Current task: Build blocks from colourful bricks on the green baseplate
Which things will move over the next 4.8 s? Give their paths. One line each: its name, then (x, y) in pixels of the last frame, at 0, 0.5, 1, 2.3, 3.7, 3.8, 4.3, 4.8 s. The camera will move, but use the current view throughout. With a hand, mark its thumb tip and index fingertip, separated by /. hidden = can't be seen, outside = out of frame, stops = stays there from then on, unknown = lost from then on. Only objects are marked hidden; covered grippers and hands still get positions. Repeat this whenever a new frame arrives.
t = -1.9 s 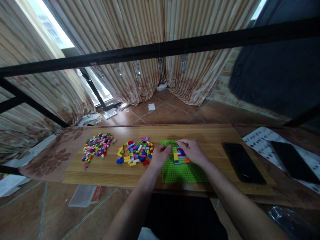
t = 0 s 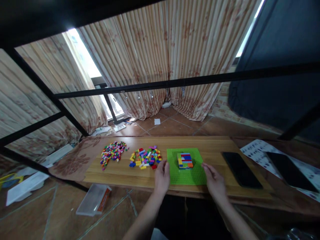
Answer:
light blue square brick: hidden hidden hidden (170, 168) (148, 170) stops
small lilac brick: hidden hidden hidden hidden (159, 145) (163, 143) (186, 156) (183, 157)
left hand: (168, 164)/(169, 161) (143, 177)/(143, 173) (144, 176)/(145, 170) (156, 173)/(156, 170) (145, 174)/(147, 167) (145, 174)/(147, 168) (166, 164)/(167, 160) (180, 156)/(179, 152)
right hand: (206, 168)/(202, 165) (163, 180)/(159, 177) (155, 172)/(152, 170) (170, 164)/(169, 164) (159, 146)/(157, 147) (164, 144)/(161, 144) (188, 156)/(186, 156) (185, 158)/(183, 158)

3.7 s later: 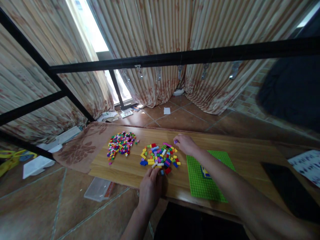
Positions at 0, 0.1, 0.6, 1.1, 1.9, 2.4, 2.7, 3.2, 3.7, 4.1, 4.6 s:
small lilac brick: (176, 141) (183, 140) (218, 163) (212, 164) (210, 165) hidden hidden hidden (210, 164) stops
left hand: (160, 177)/(163, 168) (160, 178)/(162, 169) (191, 172)/(191, 165) (207, 161)/(205, 155) (206, 163)/(206, 158) (211, 163)/(205, 156) (211, 163)/(207, 157) (210, 163)/(207, 158) (201, 164)/(201, 159) (202, 181)/(202, 174) (171, 183)/(170, 178)
right hand: (177, 143)/(174, 144) (185, 142)/(181, 142) (222, 165)/(218, 164) (216, 166)/(212, 164) (214, 166)/(209, 165) (224, 169)/(220, 160) (219, 166)/(216, 157) (219, 166)/(216, 157) (228, 175)/(223, 165) (225, 185)/(222, 175) (213, 194)/(207, 186)

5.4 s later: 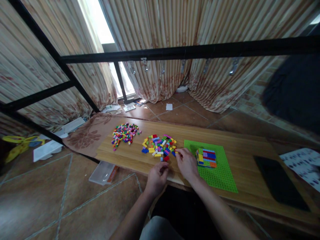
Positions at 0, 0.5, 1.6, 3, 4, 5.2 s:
left hand: (167, 170)/(170, 166) (167, 170)/(170, 167) (168, 169)/(170, 166) (145, 149)/(145, 149) (145, 148)/(145, 146) (171, 150)/(173, 150)
right hand: (178, 154)/(174, 151) (172, 151)/(170, 147) (169, 152)/(168, 151) (170, 156)/(167, 153) (187, 179)/(181, 177) (185, 179)/(179, 178)

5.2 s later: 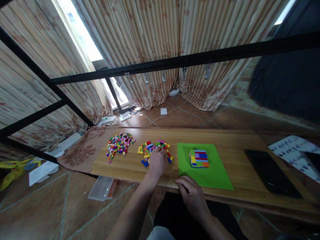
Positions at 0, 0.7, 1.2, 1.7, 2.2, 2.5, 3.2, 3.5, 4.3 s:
left hand: (165, 156)/(167, 155) (187, 159)/(191, 159) (193, 158)/(194, 155) (191, 158)/(191, 152) (192, 157)/(191, 150) (193, 158)/(190, 151) (194, 153)/(192, 151) (194, 152)/(192, 150) (180, 181)/(181, 178)
right hand: (180, 184)/(174, 183) (194, 177)/(187, 175) (225, 168)/(219, 165) (218, 163)/(214, 160) (216, 165)/(211, 162) (216, 164)/(212, 162) (218, 165)/(213, 163) (216, 169)/(211, 166) (206, 167)/(205, 160)

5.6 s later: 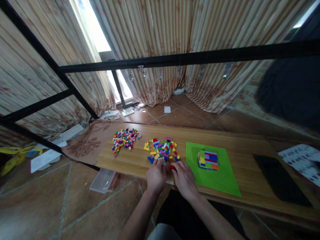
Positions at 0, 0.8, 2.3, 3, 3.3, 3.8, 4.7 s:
red square brick: (172, 167) (172, 168) (219, 163) (215, 160) stops
red square brick: (155, 140) (155, 140) (205, 163) (203, 157) (206, 157) (190, 162) (145, 156)
left hand: (163, 167)/(166, 161) (155, 151)/(157, 145) (207, 167)/(207, 163) (201, 161)/(205, 158) (202, 159)/(208, 158) (190, 165)/(191, 162) (147, 158)/(145, 155)
right hand: (174, 169)/(170, 168) (174, 171)/(170, 166) (225, 167)/(223, 162) (220, 163)/(216, 159) (221, 163)/(216, 159) (221, 164)/(216, 160) (217, 163)/(217, 162)

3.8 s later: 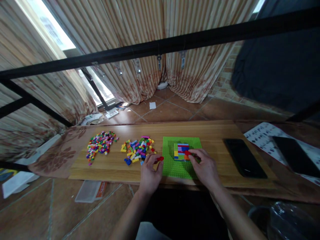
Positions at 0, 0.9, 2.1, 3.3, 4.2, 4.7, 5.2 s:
red square brick: (187, 153) (186, 154) (194, 152) (187, 154) stops
red square brick: (161, 159) (120, 160) (124, 157) stops
left hand: (162, 161)/(163, 158) (122, 162)/(120, 158) (168, 162)/(169, 155) (183, 167)/(186, 154) (184, 168)/(187, 154) (184, 169)/(186, 154) (184, 171)/(186, 155)
right hand: (190, 155)/(187, 152) (187, 155)/(188, 154) (206, 156)/(203, 150) (189, 157)/(189, 148) (187, 151)/(189, 151) stops

